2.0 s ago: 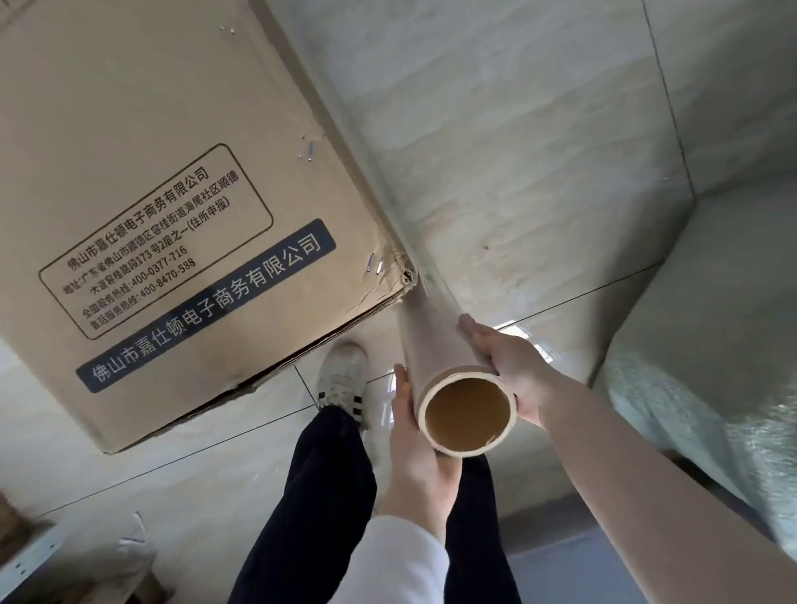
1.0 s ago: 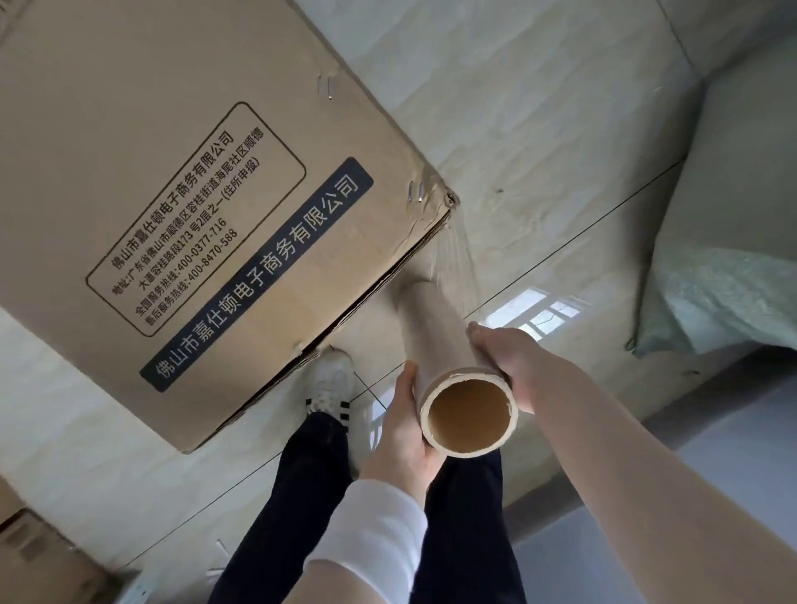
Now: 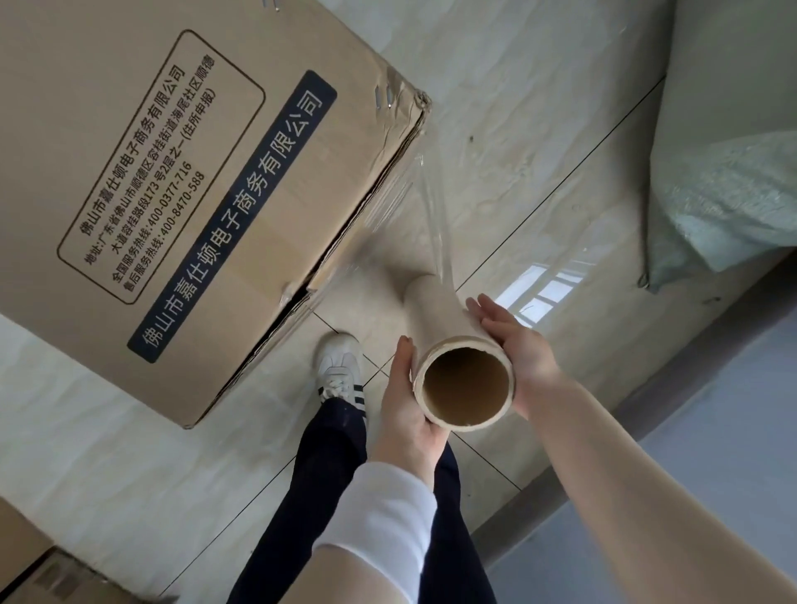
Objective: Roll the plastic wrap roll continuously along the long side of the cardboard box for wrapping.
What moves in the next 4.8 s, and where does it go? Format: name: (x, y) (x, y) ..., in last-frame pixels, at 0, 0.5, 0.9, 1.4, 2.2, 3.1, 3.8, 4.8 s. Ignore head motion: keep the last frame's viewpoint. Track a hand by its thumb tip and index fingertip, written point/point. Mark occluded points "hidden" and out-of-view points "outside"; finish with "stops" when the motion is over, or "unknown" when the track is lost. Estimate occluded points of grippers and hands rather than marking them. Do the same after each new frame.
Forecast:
plastic wrap roll: (452, 356) (453, 365) (431, 385) (436, 400) (393, 437) (319, 467) (230, 495) (136, 476)
left hand: (415, 335)/(446, 338) (428, 345)/(433, 326) (391, 375)/(398, 359) (416, 370)/(415, 345) (408, 418)/(396, 376) (310, 461)/(316, 418) (221, 472)/(232, 427) (131, 455)/(167, 408)
right hand: (479, 329)/(472, 301) (505, 339)/(475, 319) (421, 341)/(431, 320) (475, 385)/(466, 356) (428, 419)/(439, 389) (336, 471)/(366, 430) (227, 481)/(274, 432) (148, 469)/(203, 439)

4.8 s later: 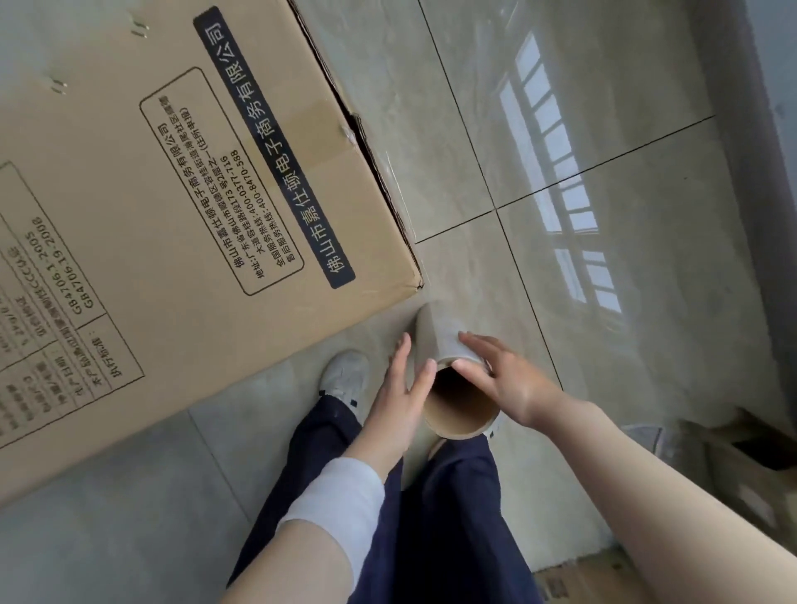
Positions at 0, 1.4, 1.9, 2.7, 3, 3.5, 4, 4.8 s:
plastic wrap roll: (453, 377) (345, 434) (287, 443) (246, 476) (249, 478) (193, 487) (173, 492) (153, 505)
left hand: (429, 358)/(413, 334) (322, 411)/(330, 397) (273, 423)/(293, 381) (206, 478)/(229, 431) (253, 452)/(276, 427) (155, 483)/(183, 456) (154, 476)/(192, 444) (125, 494)/(160, 452)
right hand: (450, 358)/(456, 328) (373, 432)/(386, 405) (302, 422)/(327, 393) (254, 456)/(282, 429) (262, 474)/(300, 443) (195, 473)/(217, 452) (167, 511)/(224, 460) (164, 500)/(191, 475)

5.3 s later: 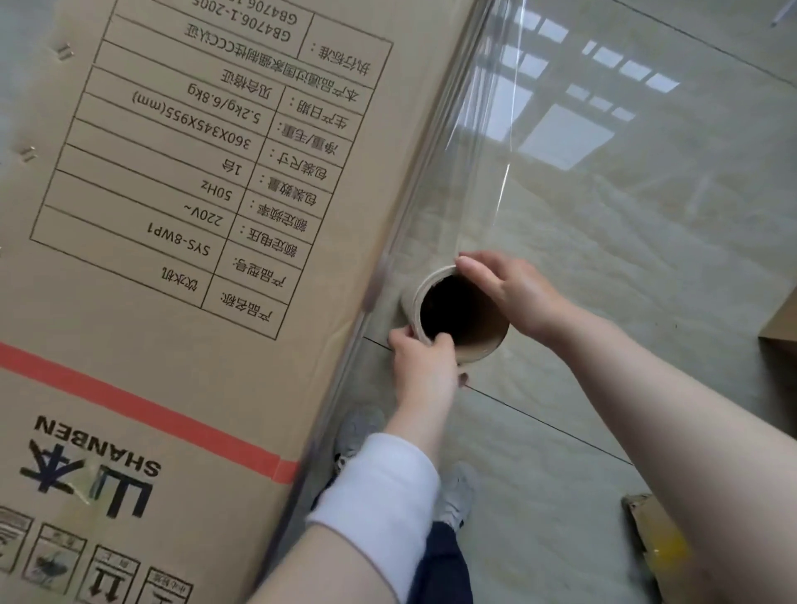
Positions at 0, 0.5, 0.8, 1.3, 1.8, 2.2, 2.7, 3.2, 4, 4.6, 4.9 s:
plastic wrap roll: (456, 313) (450, 329) (436, 381) (457, 376) (419, 430) (426, 437) (413, 497) (428, 495) (383, 541) outside (361, 598)
left hand: (441, 333)/(419, 323) (405, 305)/(413, 310) (397, 400)/(410, 389) (436, 312)/(463, 350) (381, 416)/(411, 411) (436, 387)/(437, 411) (376, 475)/(410, 477) (432, 437)/(427, 446) (342, 495)/(362, 475) (320, 594)/(330, 563) (325, 588)/(327, 553)
right hand: (454, 259)/(451, 257) (477, 304)/(463, 302) (442, 336)/(439, 327) (459, 341)/(441, 357) (438, 379)/(419, 380) (444, 383)/(432, 383) (431, 450)/(412, 461) (467, 440)/(418, 469) (396, 518)/(399, 480) (383, 592)/(382, 530) (372, 565)/(401, 508)

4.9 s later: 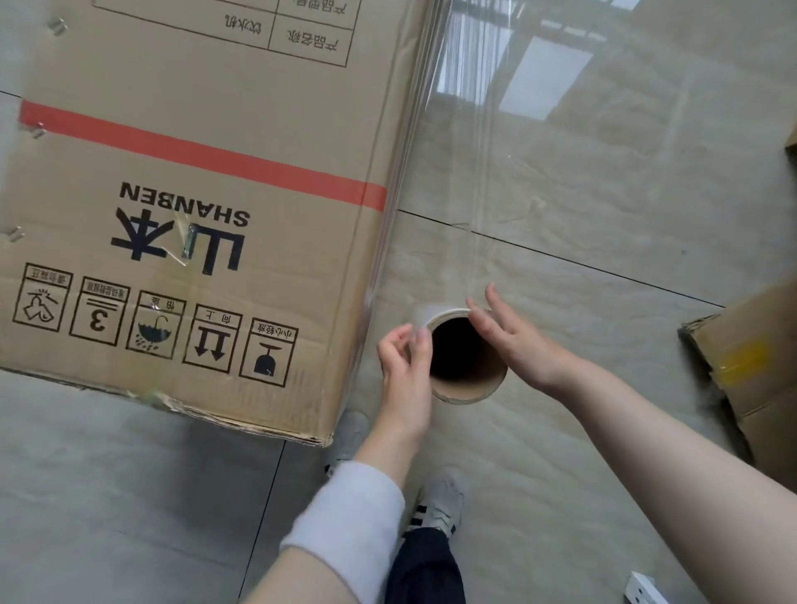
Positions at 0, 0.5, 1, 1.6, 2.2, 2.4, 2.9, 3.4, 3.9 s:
plastic wrap roll: (458, 351) (452, 370) (449, 397) (428, 448) (432, 458) (406, 488) (412, 490) (371, 537) (353, 533)
left hand: (427, 322)/(417, 317) (417, 329)/(432, 319) (424, 347)/(425, 328) (386, 449)/(393, 413) (414, 416)/(423, 397) (363, 478)/(373, 445) (396, 456)/(399, 419) (320, 532)/(337, 493) (340, 488)/(353, 450)
right hand: (466, 311)/(478, 287) (485, 336)/(454, 343) (457, 362)/(447, 368) (444, 414)/(435, 398) (459, 449)/(453, 413) (418, 454)/(414, 433) (411, 452)/(422, 416) (361, 506)/(386, 471) (357, 491)/(356, 473)

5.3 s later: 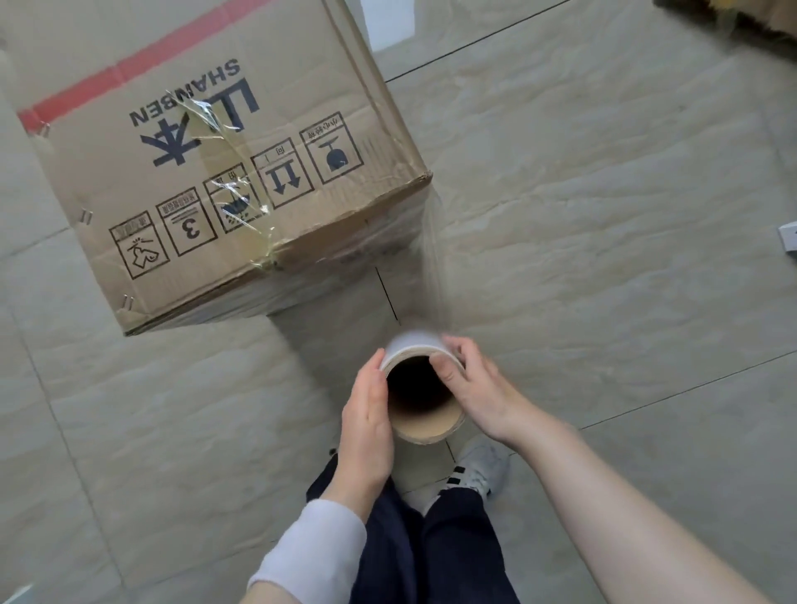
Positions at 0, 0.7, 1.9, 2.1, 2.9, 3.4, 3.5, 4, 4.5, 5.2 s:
plastic wrap roll: (421, 386) (393, 410) (255, 427) (250, 417) (179, 404) (168, 402) (163, 407) (111, 386) (83, 389) (34, 324)
left hand: (380, 370)/(386, 348) (369, 383)/(378, 364) (218, 397)/(238, 404) (240, 369)/(254, 362) (141, 373)/(188, 360) (185, 363)/(199, 378) (160, 362)/(190, 365) (99, 355)/(112, 354) (72, 366)/(120, 360) (27, 315)/(110, 315)
right hand: (429, 354)/(440, 335) (421, 400)/(432, 373) (275, 400)/(305, 387) (272, 390)/(300, 380) (200, 375)/(243, 375) (203, 395)/(244, 391) (188, 421)/(211, 401) (132, 376)/(183, 376) (94, 409)/(157, 397) (39, 329)/(129, 334)

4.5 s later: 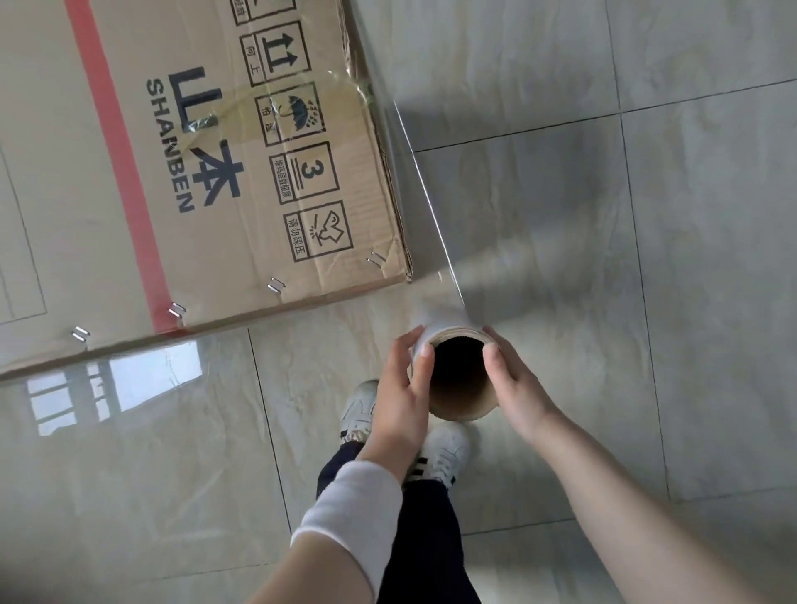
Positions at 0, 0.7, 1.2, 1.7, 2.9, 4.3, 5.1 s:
plastic wrap roll: (456, 365) (375, 403) (321, 435) (303, 432) (157, 452) (104, 439) (53, 475)
left hand: (431, 348)/(432, 329) (365, 381)/(381, 346) (288, 420)/(305, 401) (304, 403)/(327, 378) (116, 428)/(162, 403) (113, 403)/(154, 381) (28, 446)/(97, 399)
right hand: (482, 341)/(478, 323) (383, 381)/(404, 339) (334, 413)/(333, 410) (319, 412)/(347, 390) (175, 420)/(179, 427) (116, 414)/(133, 404) (47, 456)/(116, 444)

